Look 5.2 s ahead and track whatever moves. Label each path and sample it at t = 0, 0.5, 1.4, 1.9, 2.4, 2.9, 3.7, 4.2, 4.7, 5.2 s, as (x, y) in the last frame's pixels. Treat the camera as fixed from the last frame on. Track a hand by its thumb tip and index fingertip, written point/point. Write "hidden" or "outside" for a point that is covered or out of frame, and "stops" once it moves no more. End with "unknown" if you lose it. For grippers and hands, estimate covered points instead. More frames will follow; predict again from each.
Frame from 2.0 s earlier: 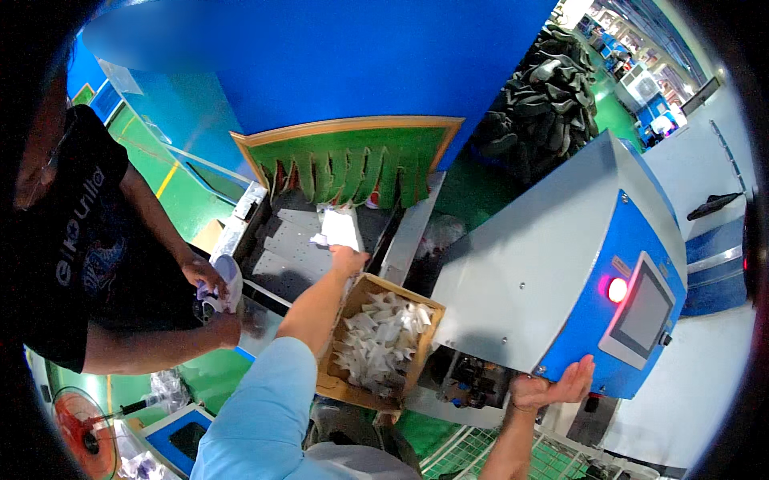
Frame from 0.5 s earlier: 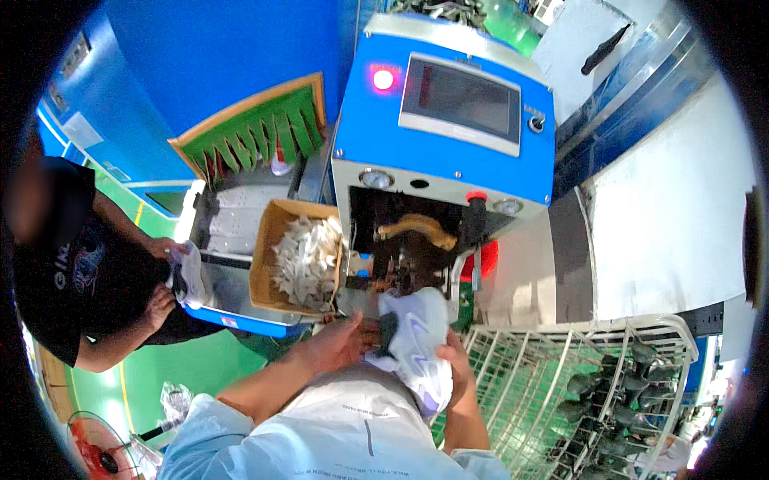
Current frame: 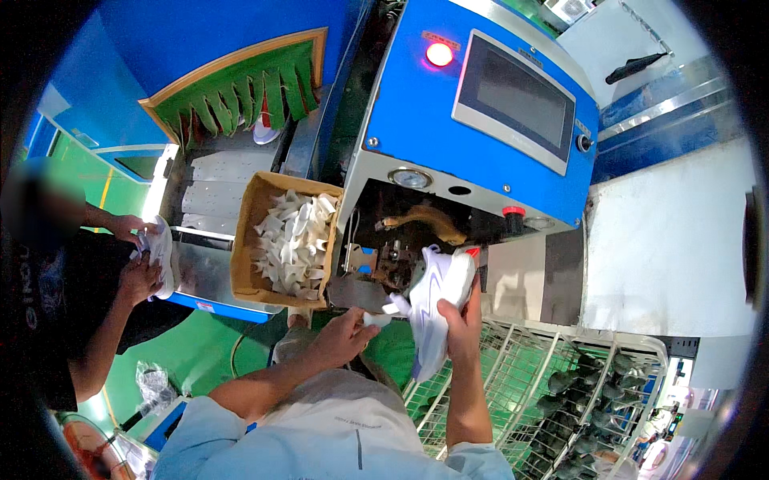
white and lavender sneaker: (437, 306) (429, 270) (389, 385) (359, 358) (392, 353) (313, 364) (186, 363) (196, 382) (287, 347) (297, 344)
white and lavender sneaker: (159, 256) (159, 256) (159, 256) (159, 256) hidden hidden (206, 291) (278, 341) (442, 332) (425, 281)
dark green shoe last: (416, 288) (436, 223) (418, 282) (453, 353) outside hidden hidden hidden hidden hidden
dark green shoe last: hidden hidden hidden hidden hidden hidden (188, 299) (291, 303) (421, 298) (433, 257)
white paper scrap: (376, 319) (330, 282) hidden hidden hidden hidden hidden hidden hidden hidden
left hand: (375, 328)/(360, 327) (331, 289)/(330, 297) (381, 337)/(389, 365) (348, 365)/(341, 346) (381, 339)/(384, 326) (280, 293)/(277, 268) (191, 322)/(190, 321) (218, 332)/(235, 330) (290, 293)/(290, 296) (302, 304)/(300, 305)
right hand: (441, 305)/(467, 271) (412, 261)/(459, 228) (401, 377)/(440, 346) (432, 389)/(472, 367) outside outside (331, 332)/(322, 312) (320, 368)/(313, 312) (451, 329)/(470, 296) (419, 278)/(448, 235)

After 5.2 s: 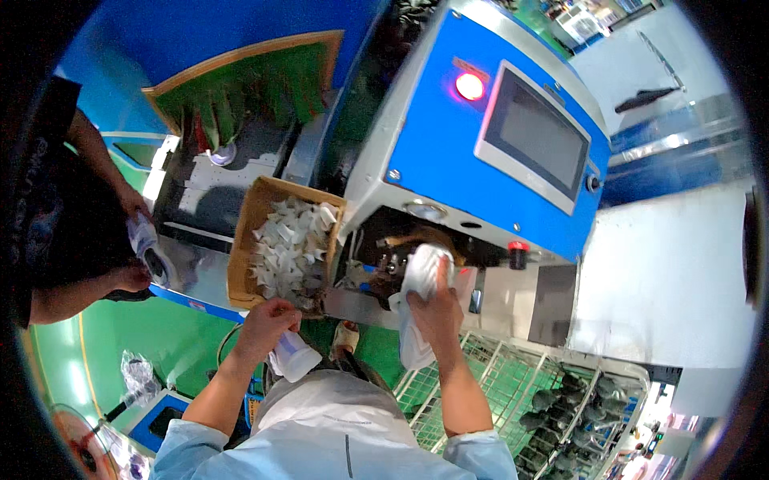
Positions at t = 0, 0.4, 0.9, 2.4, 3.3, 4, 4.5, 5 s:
white and lavender sneaker: (292, 354) (315, 347) (340, 365) hidden (219, 404) outside hidden hidden
white and lavender sneaker: (423, 302) (427, 284) (387, 363) hidden (244, 395) outside hidden hidden
white and lavender sneaker: (147, 246) (147, 246) (147, 246) (147, 246) (147, 246) (147, 246) (213, 261) (277, 361)
dark green shoe last: (431, 277) (444, 244) (414, 293) outside hidden hidden hidden hidden
dark green shoe last: hidden hidden hidden hidden hidden (207, 263) (204, 282) (285, 309)
left hand: (300, 315)/(296, 315) (331, 306)/(330, 311) (387, 324)/(385, 341) (443, 368)/(430, 348) (257, 419)/(242, 406) outside (221, 290)/(201, 280) (242, 350)/(255, 351)
right hand: (416, 298)/(449, 257) (420, 286)/(454, 256) (379, 392)/(410, 365) outside (454, 399)/(455, 382) (389, 334)/(385, 317) (382, 367)/(382, 354) (313, 377)/(296, 343)

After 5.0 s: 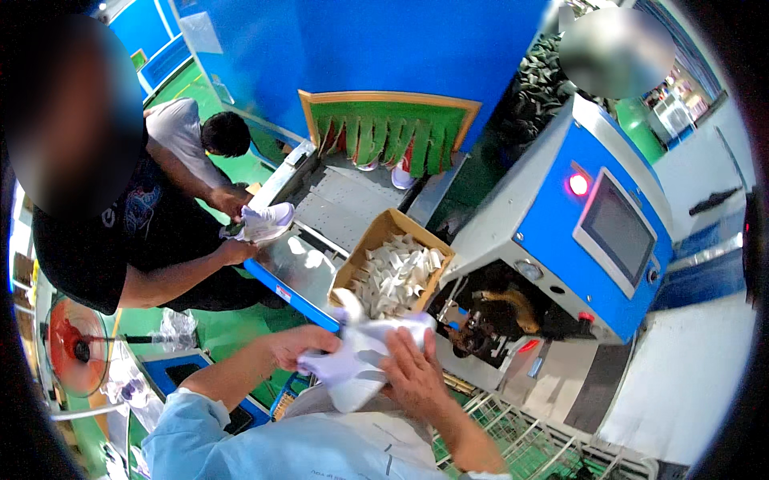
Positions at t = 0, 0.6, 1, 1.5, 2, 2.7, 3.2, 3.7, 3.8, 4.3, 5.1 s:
white and lavender sneaker: (367, 358) (512, 410) (512, 362) (503, 342) (476, 374) (431, 410) (463, 455) (471, 463) (471, 461) (452, 464) (254, 307)
white and lavender sneaker: (264, 223) (264, 223) (264, 223) (264, 223) (264, 223) hidden hidden hidden hidden hidden (318, 261)
dark green shoe last: (375, 324) (488, 386) (506, 349) (523, 310) (499, 335) (512, 460) hidden hidden hidden hidden hidden
left hand: (333, 340)/(341, 346) (426, 364)/(429, 370) (417, 371)/(409, 377) (391, 314)/(384, 312) (440, 357)/(439, 370) (424, 362)/(425, 355) (451, 394)/(450, 389) (452, 409)/(452, 404) (447, 409)/(447, 403) (418, 410)/(430, 400) (306, 296)/(292, 287)
right hand: (382, 385)/(387, 349) (497, 418)/(514, 388) (501, 352)/(540, 333) (494, 334)/(537, 318) (447, 396)/(492, 384) outside/(494, 475) unknown

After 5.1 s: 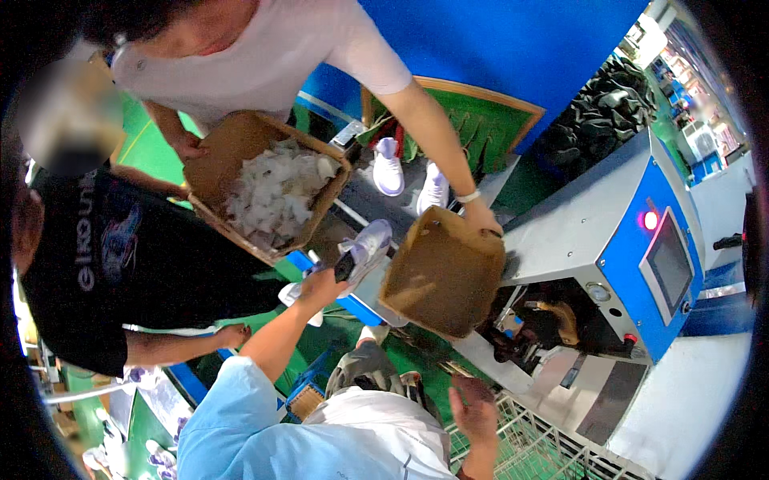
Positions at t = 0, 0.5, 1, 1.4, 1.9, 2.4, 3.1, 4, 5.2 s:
white and lavender sneaker: (300, 300) (286, 386) (381, 367) (416, 389) (405, 369) (429, 372) (433, 387) (398, 352) hidden
white and lavender sneaker: (364, 250) (405, 354) (529, 418) (535, 415) (544, 361) (552, 353) (484, 423) (434, 388) hidden
dark green shoe last: (345, 266) (327, 334) (488, 389) (511, 380) hidden hidden (521, 352) hidden hidden
white paper scrap: hidden hidden hidden (434, 345) (440, 330) (446, 316) hidden hidden hidden
left hand: (347, 286)/(331, 274) (326, 354)/(316, 357) (398, 293)/(401, 324) (444, 362)/(433, 365) (415, 371)/(415, 359) (453, 347)/(452, 342) (460, 369)/(452, 374) (394, 366)/(388, 358) (293, 365)/(294, 360)
right hand: (457, 391)/(461, 380) (385, 369)/(376, 353) (512, 414)/(513, 388) (524, 411)/(542, 389) (531, 348)/(566, 326) (544, 345)/(580, 331) (514, 374)/(515, 371) outside (605, 322)/(615, 306)

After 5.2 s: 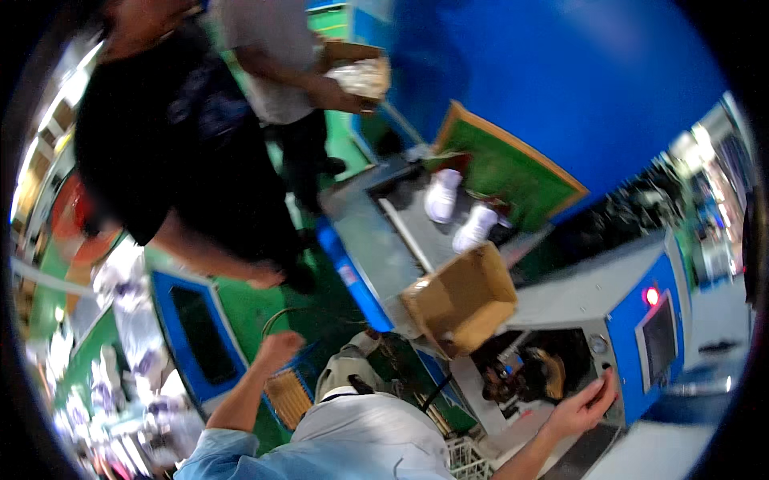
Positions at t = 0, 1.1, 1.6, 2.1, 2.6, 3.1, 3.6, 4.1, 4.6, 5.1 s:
white and lavender sneaker: (476, 228) (463, 249) (531, 383) (500, 453) (501, 440) (519, 408) (502, 421) (493, 441) (520, 427) (515, 413)
dark green shoe last: hidden (454, 225) (475, 324) (487, 427) (500, 411) (497, 412) (494, 413) (491, 414) (502, 410) (512, 406)
white paper scrap: hidden hidden hidden hidden (467, 418) (459, 358) (450, 298) stops
left hand: (292, 343)/(294, 339) (440, 256)/(445, 245) (495, 368)/(490, 346) (485, 402)/(480, 421) (466, 426)/(470, 414) (482, 403)/(480, 409) (485, 382)/(477, 361) (463, 439)/(466, 430) (486, 421)/(482, 418) (460, 398)/(454, 399)
right hand: (593, 378)/(605, 368) (560, 341)/(594, 343) (500, 395)/(553, 384) (498, 457)/(502, 432) (504, 443)/(524, 427) (521, 393)/(555, 387) (506, 419)/(528, 407) (500, 447)/(495, 428) (522, 415)/(552, 412) (510, 403)/(551, 398)

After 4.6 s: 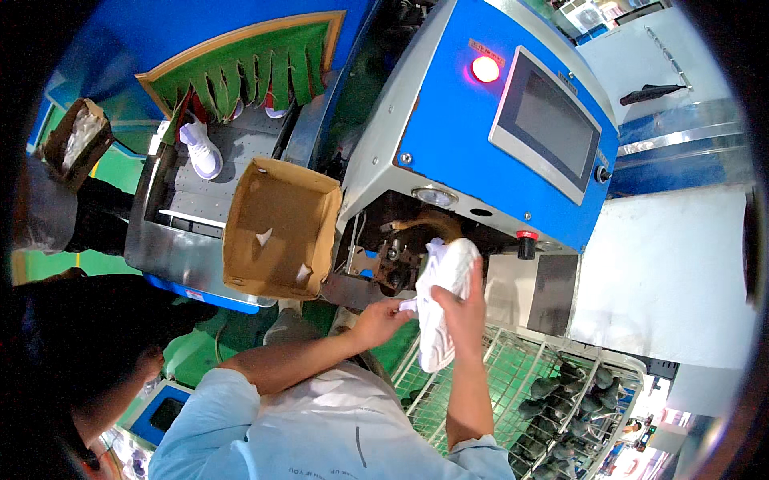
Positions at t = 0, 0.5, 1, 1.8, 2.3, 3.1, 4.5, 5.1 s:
white and lavender sneaker: (442, 302) (422, 294) (443, 314) (425, 291) (426, 273) (337, 337) (160, 257) (160, 257)
white and lavender sneaker: (201, 150) (201, 150) (201, 150) (201, 150) (201, 150) (201, 150) (201, 150) (201, 175)
dark green shoe last: (401, 304) (408, 293) (416, 282) hidden hidden (413, 298) hidden hidden
left hand: (407, 315)/(404, 311) (364, 310)/(362, 313) (389, 328)/(383, 295) (400, 303)/(406, 308) (358, 307)/(357, 310) (333, 308)/(338, 316) (205, 238)/(192, 222) (194, 195)/(201, 188)
right hand: (431, 292)/(471, 258) (411, 283)/(455, 246) (444, 316)/(470, 276) (409, 276)/(447, 239) (416, 265)/(453, 236) (418, 321)/(414, 294) (423, 193)/(456, 161) (406, 205)/(443, 173)

